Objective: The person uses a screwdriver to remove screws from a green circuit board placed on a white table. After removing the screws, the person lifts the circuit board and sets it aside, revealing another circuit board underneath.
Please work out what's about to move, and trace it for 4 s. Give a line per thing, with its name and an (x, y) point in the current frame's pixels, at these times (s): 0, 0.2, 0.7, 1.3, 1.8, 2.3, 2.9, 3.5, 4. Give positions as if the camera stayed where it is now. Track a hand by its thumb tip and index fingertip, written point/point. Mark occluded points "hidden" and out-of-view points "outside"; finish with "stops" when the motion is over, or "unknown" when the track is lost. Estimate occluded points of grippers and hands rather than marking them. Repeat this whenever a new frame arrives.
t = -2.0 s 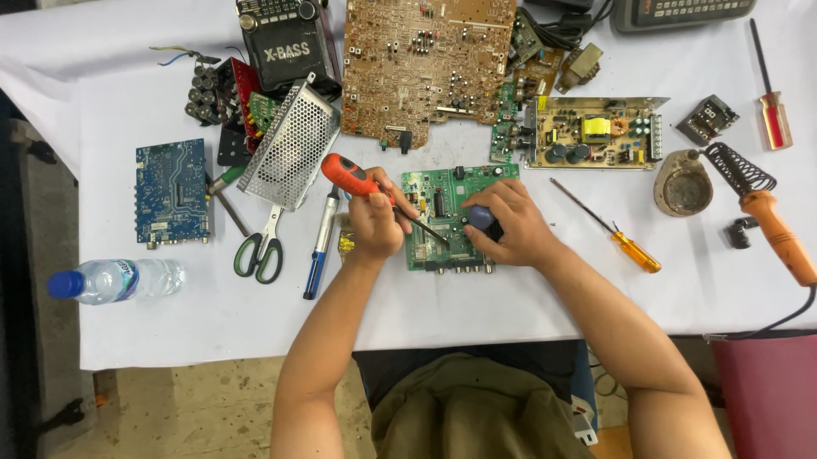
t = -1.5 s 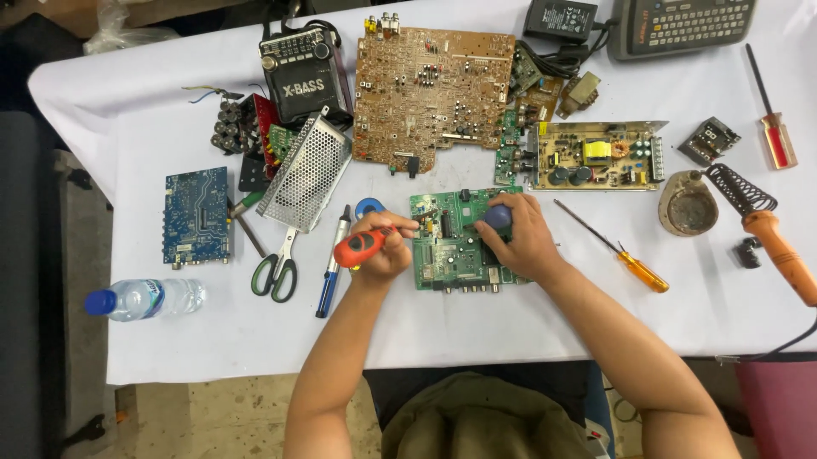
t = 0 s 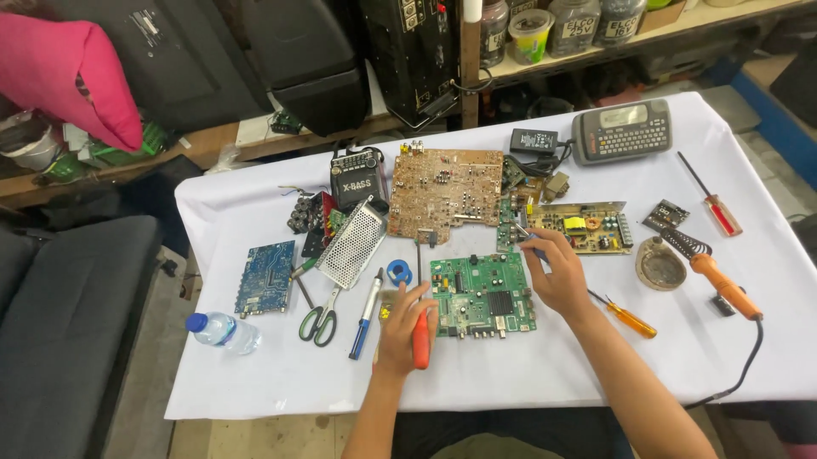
long screwdriver with red and black handle: (421, 314) (423, 336) (422, 343) (423, 348) (422, 338) (414, 333) (408, 330) (410, 321) (410, 321)
short blue-handled screwdriver: (535, 246) (556, 262) (571, 298) (574, 299) stops
green circuit board: (481, 296) (481, 296) (481, 296) (481, 296) (481, 296) (481, 296) (487, 291) (516, 280) (493, 308)
left hand: (435, 310)/(437, 304) (438, 338)/(442, 331) (448, 364)/(432, 360) (450, 428)/(434, 378) (444, 409)/(432, 382) (418, 398)/(438, 383) (411, 399)/(428, 368) (424, 363)/(425, 343) (442, 363)/(429, 320)
right hand: (527, 247)/(523, 246) (547, 267)/(541, 261) (567, 316)/(561, 300) (566, 316)/(562, 300) (566, 320)/(558, 304) (496, 338)/(507, 291) (495, 320)/(487, 312) (577, 285)/(556, 287) (552, 299)/(546, 310)

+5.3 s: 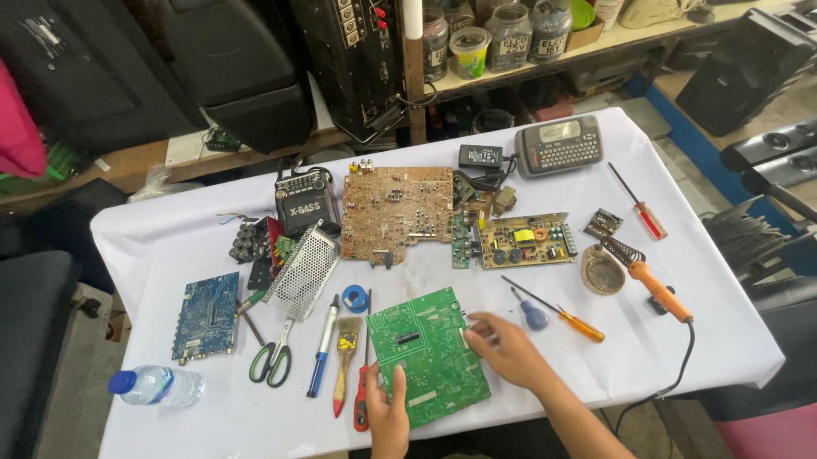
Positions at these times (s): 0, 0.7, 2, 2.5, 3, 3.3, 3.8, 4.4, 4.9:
green circuit board: (426, 357) (406, 339) (326, 354) (367, 344) (407, 344) (426, 335) (519, 238) (522, 218) (531, 216)
power supply board with yellow transformer: (527, 241) (528, 241) (445, 348) (457, 350) (455, 361) stops
left hand: (397, 369)/(390, 356) (384, 359)/(372, 343) (310, 386)/(289, 369) (347, 372)/(317, 366) (382, 369)/(357, 354) (407, 360)/(384, 341) (417, 368)/(404, 340) (416, 377)/(413, 355) (415, 381)/(417, 357)
right hand: (467, 336)/(466, 319) (472, 266)/(491, 250) (438, 389)/(436, 385) (430, 398)/(419, 388) (477, 370)/(464, 337) (478, 348)/(470, 328) (535, 274)/(548, 262) (547, 247)/(566, 241) (584, 246)/(557, 235)

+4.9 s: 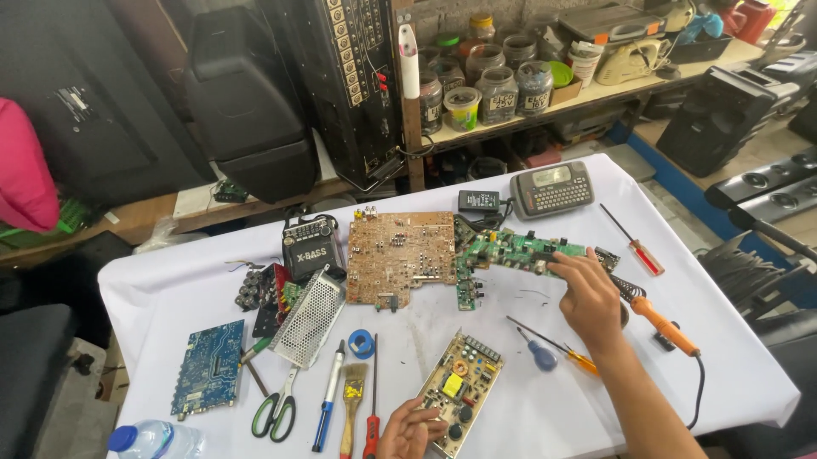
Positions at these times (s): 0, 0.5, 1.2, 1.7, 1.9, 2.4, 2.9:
power supply board with yellow transformer: (458, 390) (458, 390) (458, 390) (458, 390) (458, 390) (425, 341) (423, 325)
left hand: (421, 427)/(421, 401) (419, 424)/(421, 405) (426, 440)/(427, 420) (424, 448)/(423, 430) (417, 445)/(417, 428) outside/(412, 429) (448, 415)/(398, 384)
right hand: (579, 280)/(553, 270) (570, 281)/(543, 273) (572, 307)/(535, 285) (574, 309)/(534, 283) (570, 313)/(531, 285) (479, 344)/(472, 319) (478, 341)/(476, 319)

